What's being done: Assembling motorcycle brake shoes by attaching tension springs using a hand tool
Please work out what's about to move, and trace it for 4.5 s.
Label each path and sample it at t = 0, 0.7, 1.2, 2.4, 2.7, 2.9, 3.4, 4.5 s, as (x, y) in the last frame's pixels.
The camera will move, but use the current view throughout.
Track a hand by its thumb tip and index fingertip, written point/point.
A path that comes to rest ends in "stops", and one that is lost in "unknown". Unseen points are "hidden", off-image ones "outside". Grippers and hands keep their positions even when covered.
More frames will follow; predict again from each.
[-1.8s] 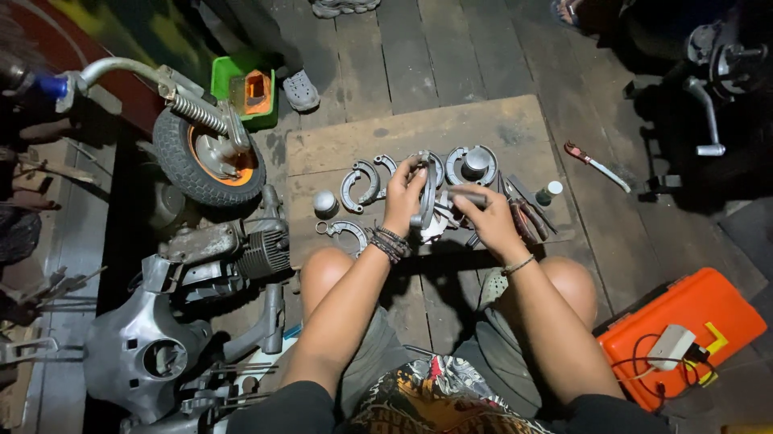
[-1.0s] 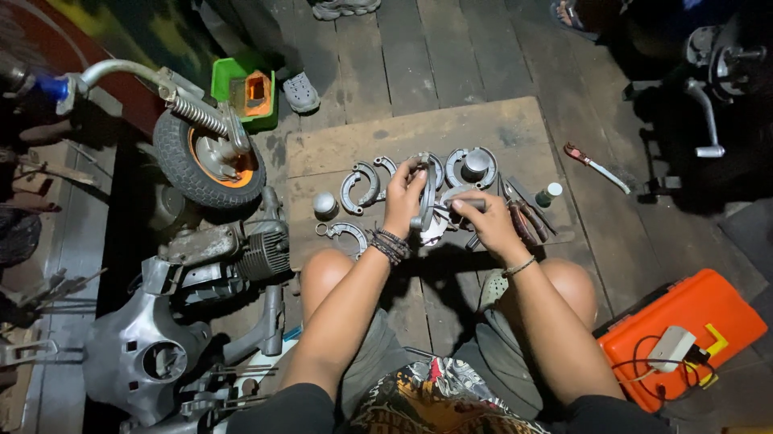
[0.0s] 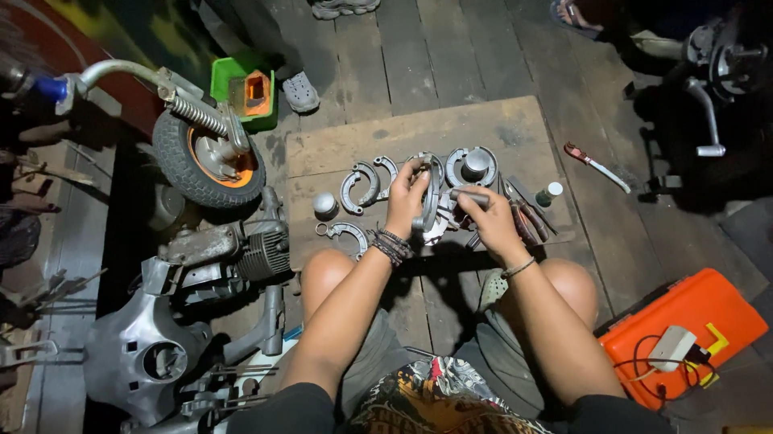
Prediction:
curved metal brake shoe: (432, 193) (432, 193) (431, 191) (440, 207) (430, 204) stops
short grey hand tool: (471, 197) (470, 199) (469, 204) (478, 214) (466, 213) (458, 205) stops
left hand: (425, 173)/(426, 159) (427, 173)/(427, 160) (424, 172)/(425, 160) (439, 184)/(440, 173) (425, 183)/(426, 172) stops
right hand: (458, 195)/(457, 188) (457, 197)/(455, 191) (452, 200)/(450, 195) (467, 215)/(466, 207) (455, 214)/(453, 207) (449, 206)/(446, 199) (446, 204)/(442, 195) (453, 203)/(449, 196)

